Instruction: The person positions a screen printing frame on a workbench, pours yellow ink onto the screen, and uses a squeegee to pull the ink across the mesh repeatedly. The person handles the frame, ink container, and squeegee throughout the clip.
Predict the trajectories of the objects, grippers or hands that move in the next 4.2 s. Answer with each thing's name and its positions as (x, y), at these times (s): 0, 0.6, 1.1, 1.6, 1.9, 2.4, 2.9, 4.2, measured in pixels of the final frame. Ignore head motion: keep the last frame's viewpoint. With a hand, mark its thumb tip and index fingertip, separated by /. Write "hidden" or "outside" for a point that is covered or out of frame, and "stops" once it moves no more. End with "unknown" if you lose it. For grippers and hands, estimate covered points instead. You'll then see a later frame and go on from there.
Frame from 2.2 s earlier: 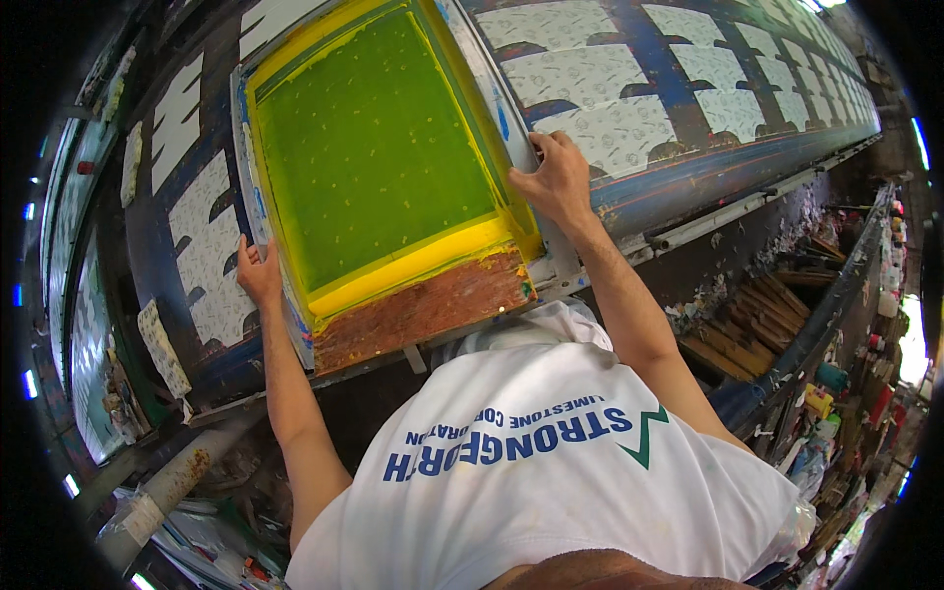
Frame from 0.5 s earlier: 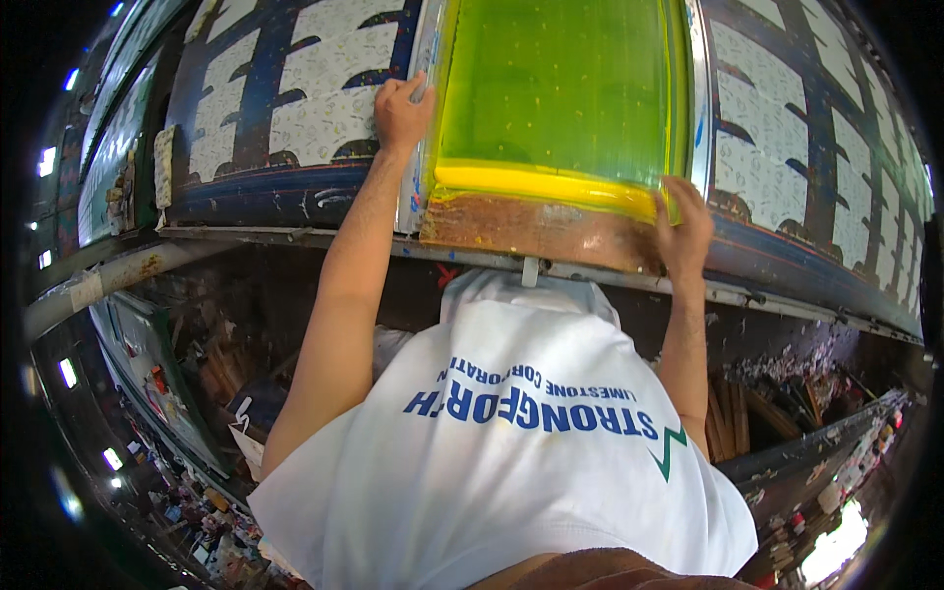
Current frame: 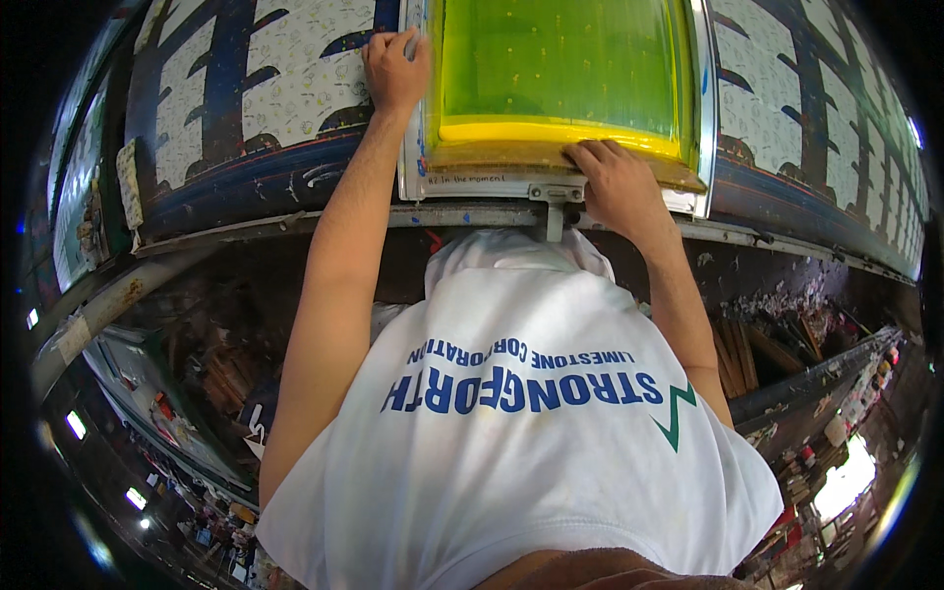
screen printing frame with green mesh: (561, 44) (562, 46) (563, 43) (553, 30) (553, 22) (549, 29) (559, 38) (549, 41)
wooden squeegee: (561, 159) (564, 157) (567, 140) outside outside outside (574, 43) (555, 178)
left hand: (424, 41)/(415, 30) (423, 37)/(422, 25) (413, 51)/(422, 28) (403, 61)/(420, 35) (398, 62)/(416, 36) (398, 59)/(413, 36) (405, 49)/(417, 27) (404, 42)/(404, 22)
right hand: (595, 185)/(573, 152) (597, 169)/(583, 142) (593, 150)/(578, 122) outside outside outside (589, 44)/(580, 36) (589, 201)/(569, 170)

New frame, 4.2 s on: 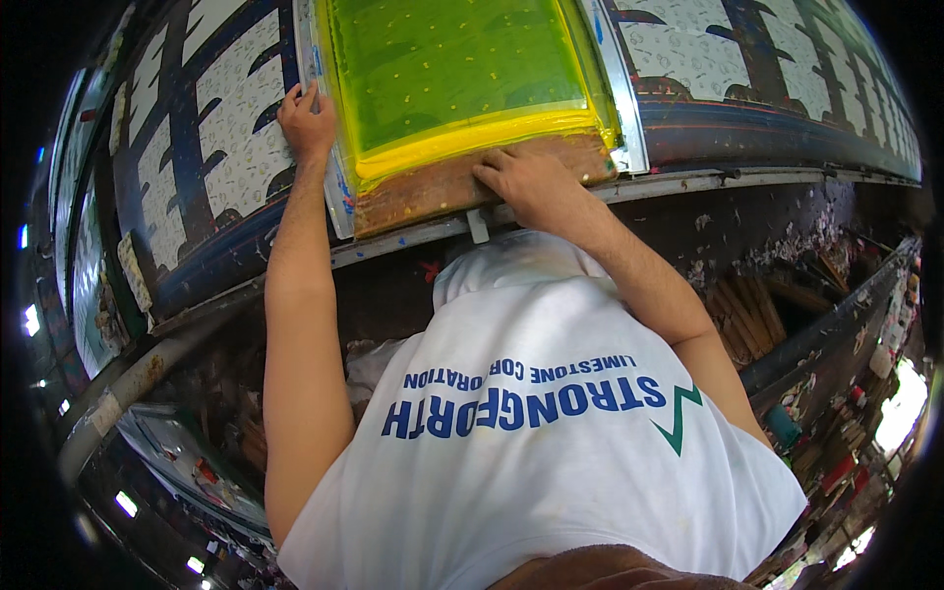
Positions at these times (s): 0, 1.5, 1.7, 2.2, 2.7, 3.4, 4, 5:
screen printing frame with green mesh: (450, 52) (508, 8) (591, 4) (672, 21) (670, 28) (657, 34) (669, 34) (658, 21)
wooden squeegee: (484, 180) (681, 160) (681, 160) (681, 160) (681, 160) (689, 150) (699, 133) outside
left hand: (320, 98)/(315, 81) (336, 72)/(327, 58) (424, 36)/(411, 17) (537, 31)/(523, 7) (541, 34)/(532, 16) (553, 32)/(541, 17) (563, 24)/(552, 13) (562, 34)/(554, 22)
right hand: (512, 192)/(482, 168) (661, 70)/(674, 56) (718, 76)/(725, 65) (761, 97)/(763, 83) (757, 99)/(763, 83) (729, 163)/(710, 141) (735, 141)/(718, 118) outside

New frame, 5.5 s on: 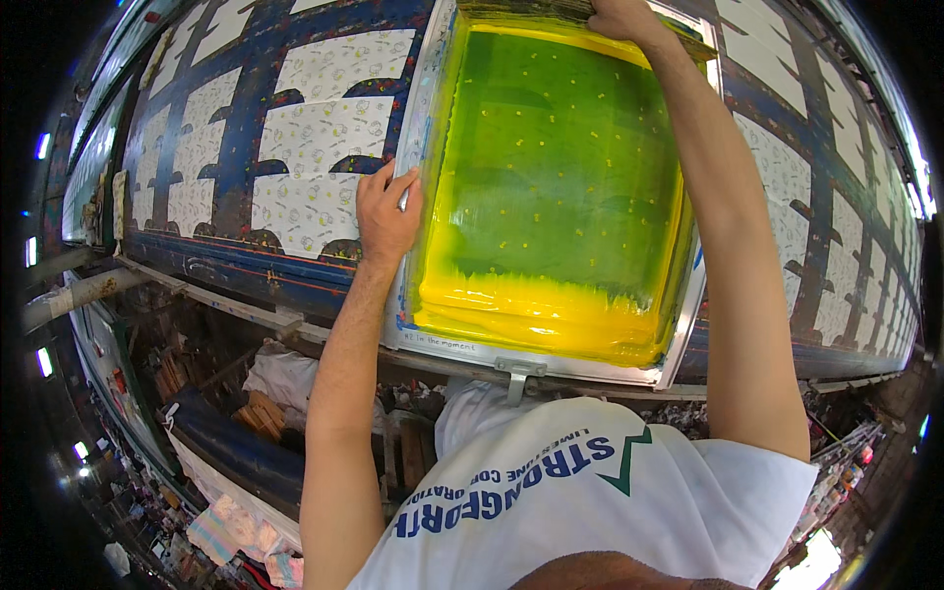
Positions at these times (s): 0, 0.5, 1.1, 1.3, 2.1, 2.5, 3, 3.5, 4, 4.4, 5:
screen printing frame with green mesh: (555, 170) (560, 174) (563, 189) (561, 191) (552, 172) (565, 199) (576, 178) (695, 207) (753, 243) (756, 246) (739, 242)
wooden squeegee: (587, 15) (580, 99) (550, 296) (553, 289) (539, 352) (541, 354) (541, 354) (541, 354) (541, 354) (541, 354) (704, 357)
left hand: (415, 186)/(414, 171) (417, 177)/(415, 162) (427, 163)/(426, 149) (428, 162)/(428, 146) (406, 162)/(403, 148) (406, 167)/(400, 151) (400, 173)/(395, 153) (524, 167)/(517, 143) (656, 222)/(654, 206) (662, 223)/(660, 204) (666, 219)/(662, 193)
right hand: (596, 24)/(597, 16) (588, 106)/(586, 95) (568, 313)/(556, 288) (569, 307)/(562, 286) (557, 378)/(549, 354) (674, 292)/(696, 279) (682, 297)/(698, 282) (761, 304)/(771, 290) (791, 317)/(799, 306) (788, 317)/(799, 305) (737, 386)/(735, 366)

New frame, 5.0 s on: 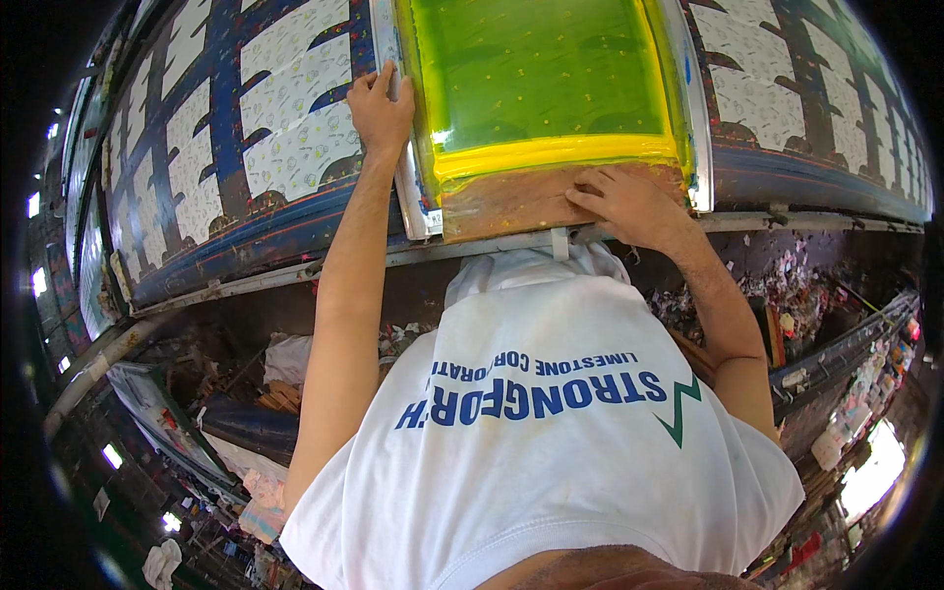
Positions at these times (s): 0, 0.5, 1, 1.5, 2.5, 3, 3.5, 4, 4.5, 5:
wooden squeegee: (561, 201) (559, 177) (549, 159) outside outside (560, 134) (567, 159) (573, 191) (590, 197) (780, 197)
left hand: (406, 81)/(391, 64) (409, 73)/(398, 59) (412, 73)/(401, 60) (405, 82)/(394, 69) (400, 85)/(390, 71) (403, 74)/(394, 62) (408, 70)/(394, 55) (391, 76)/(380, 62) (381, 83)/(369, 71) (388, 88)/(373, 74)
right hand: (599, 219)/(573, 191) (602, 184)/(579, 158) (593, 162)/(573, 141) outside outside (588, 132)/(568, 115) (591, 156)/(572, 137) (587, 199)/(563, 172) (606, 210)/(597, 186) (675, 111)/(689, 101)

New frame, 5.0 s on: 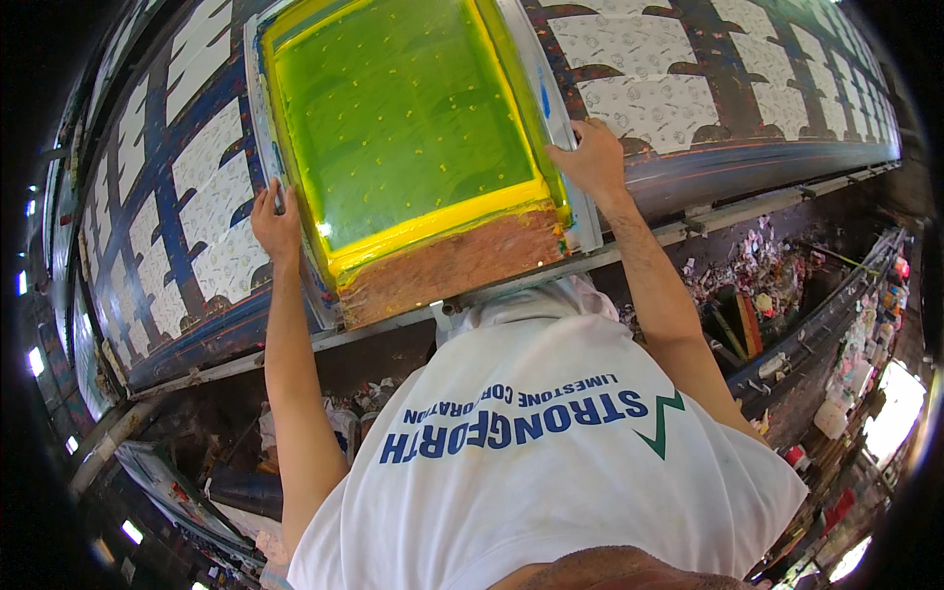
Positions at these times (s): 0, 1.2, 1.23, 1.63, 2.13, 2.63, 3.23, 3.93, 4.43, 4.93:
screen printing frame with green mesh: (401, 118) (627, 64) (628, 65) (630, 66) (622, 77) (627, 72) (633, 73) (624, 69) (615, 59) (614, 64)
wooden squeegee: (451, 267) (451, 267) (451, 267) (451, 267) (648, 200) (662, 176) (672, 169) (645, 118) outside outside
left hand: (289, 190)/(275, 179) (494, 100)/(479, 86) (497, 101)/(482, 86) (501, 95)/(484, 83) (512, 92)/(497, 80) (518, 88)/(504, 78) (523, 86)/(510, 75) (513, 88)/(504, 80) (515, 100)/(505, 89) (513, 101)/(504, 91)
right hand: (551, 146)/(569, 128) (727, 123)/(734, 110) (728, 124)/(735, 110) (728, 118)/(736, 107) (695, 219)/(677, 196) (691, 183)/(677, 163) (696, 171)/(681, 158) (669, 122)/(660, 108) outside outside

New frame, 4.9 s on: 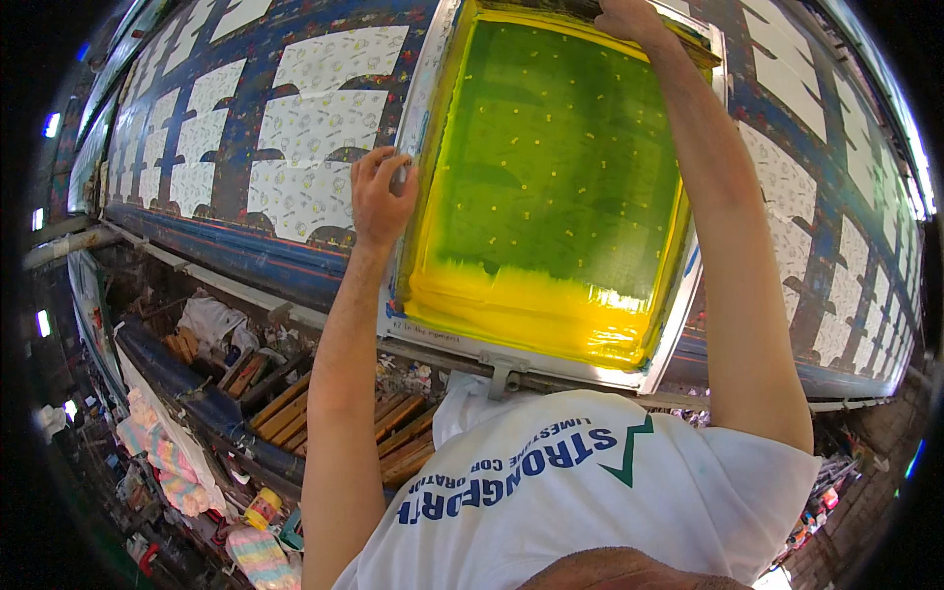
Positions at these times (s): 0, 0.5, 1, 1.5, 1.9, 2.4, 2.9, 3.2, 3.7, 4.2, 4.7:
screen printing frame with green mesh: (552, 170) (555, 194) (555, 194) (564, 184) (557, 178) (564, 179) (568, 188) (605, 189) (744, 240) (766, 252) (760, 256)
wooden squeegee: (597, 15) (578, 150) (552, 281) (540, 308) (518, 322) (512, 327) stops
left hand: (411, 170)/(405, 157) (417, 161)/(411, 149) (429, 155)/(421, 141) (426, 153)/(417, 138) (411, 152)/(404, 138) (405, 154)/(395, 141) (404, 158)/(392, 141) (419, 151)/(408, 128) (625, 201)/(612, 171) (673, 222)/(666, 193) (667, 222)/(665, 196)
right hand: (603, 22)/(608, 15) (592, 167)/(589, 152) (563, 309)/(553, 285) (550, 346)/(541, 316) (558, 374)/(560, 345) (660, 288)/(692, 274) (669, 299)/(697, 283) (700, 304)/(725, 287) (780, 323)/(794, 311) (790, 332)/(803, 320) (787, 336)/(803, 324)

